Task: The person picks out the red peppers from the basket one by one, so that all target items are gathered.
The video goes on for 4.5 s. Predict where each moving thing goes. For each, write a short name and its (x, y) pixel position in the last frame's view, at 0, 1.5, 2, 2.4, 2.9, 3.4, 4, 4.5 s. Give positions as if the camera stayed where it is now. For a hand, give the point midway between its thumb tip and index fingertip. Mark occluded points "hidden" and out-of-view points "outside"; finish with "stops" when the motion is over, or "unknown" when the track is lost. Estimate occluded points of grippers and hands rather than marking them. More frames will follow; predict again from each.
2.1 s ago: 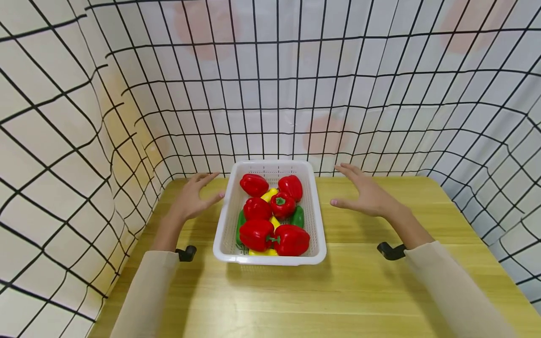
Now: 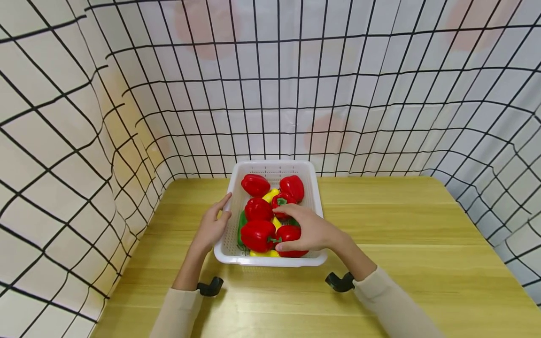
red bell pepper: (291, 241) (288, 232) (300, 214) (320, 200) (341, 191) stops
right hand: (278, 229) (284, 231) (301, 211) (323, 196) (345, 186) (350, 187) stops

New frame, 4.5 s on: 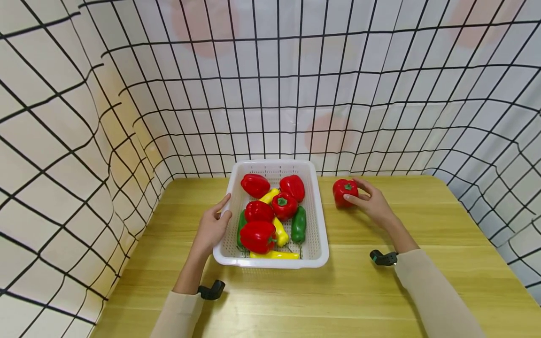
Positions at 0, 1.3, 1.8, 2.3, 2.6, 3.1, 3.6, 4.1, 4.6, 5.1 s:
red bell pepper: (258, 237) (258, 237) (258, 237) (258, 237) (258, 237) (258, 237) (258, 235) (260, 234) (267, 227) (271, 223)
right hand: (353, 186) (338, 186) (315, 196) (290, 207) (277, 216) (263, 226) (260, 235) (264, 233) (265, 226) (269, 220)

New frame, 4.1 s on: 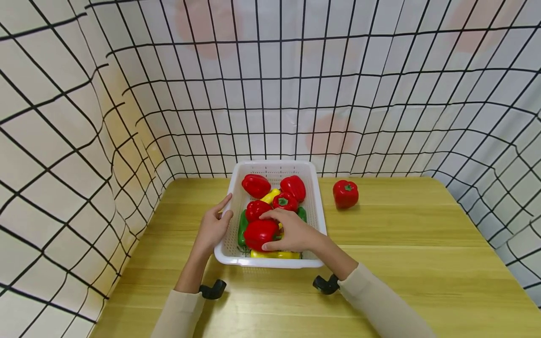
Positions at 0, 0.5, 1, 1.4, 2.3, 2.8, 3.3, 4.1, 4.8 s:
red bell pepper: (261, 234) (268, 227) (272, 223) (283, 216) (331, 195) (366, 190) (381, 191) (373, 194) (372, 195)
right hand: (265, 233) (266, 226) (270, 220) (280, 215) (336, 193) (370, 186) (387, 186) (379, 189) (381, 190)

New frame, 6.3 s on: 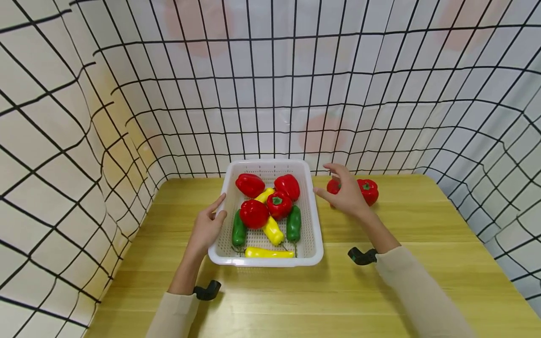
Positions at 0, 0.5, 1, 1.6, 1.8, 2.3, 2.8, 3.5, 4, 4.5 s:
red bell pepper: (279, 205) (279, 205) (279, 205) (278, 202) (277, 202) (277, 205) (277, 206) (279, 199) (282, 198) (291, 201)
right hand: (323, 177) (293, 185) (280, 191) (277, 199) (277, 200) (278, 204) (277, 206) (277, 199) (281, 196) (291, 197)

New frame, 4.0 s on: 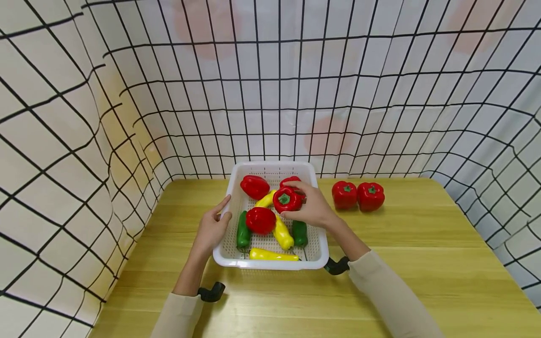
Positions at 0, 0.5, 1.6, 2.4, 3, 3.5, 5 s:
red bell pepper: (287, 200) (297, 203) (340, 200) (348, 210) (348, 214) stops
right hand: (286, 198) (297, 199) (339, 197) (349, 205) (350, 209) (351, 210) (323, 191)

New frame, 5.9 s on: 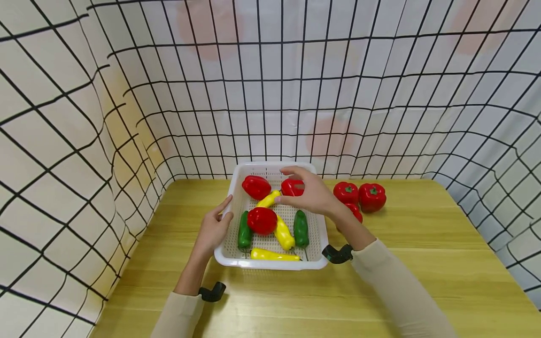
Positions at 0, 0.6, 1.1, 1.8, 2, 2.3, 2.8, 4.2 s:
red bell pepper: (262, 221) (262, 221) (262, 221) (263, 223) (264, 224) (265, 224) (265, 218) (315, 201)
right hand: (282, 185) (268, 193) (261, 204) (262, 218) (264, 222) (267, 221) (265, 216) (316, 200)

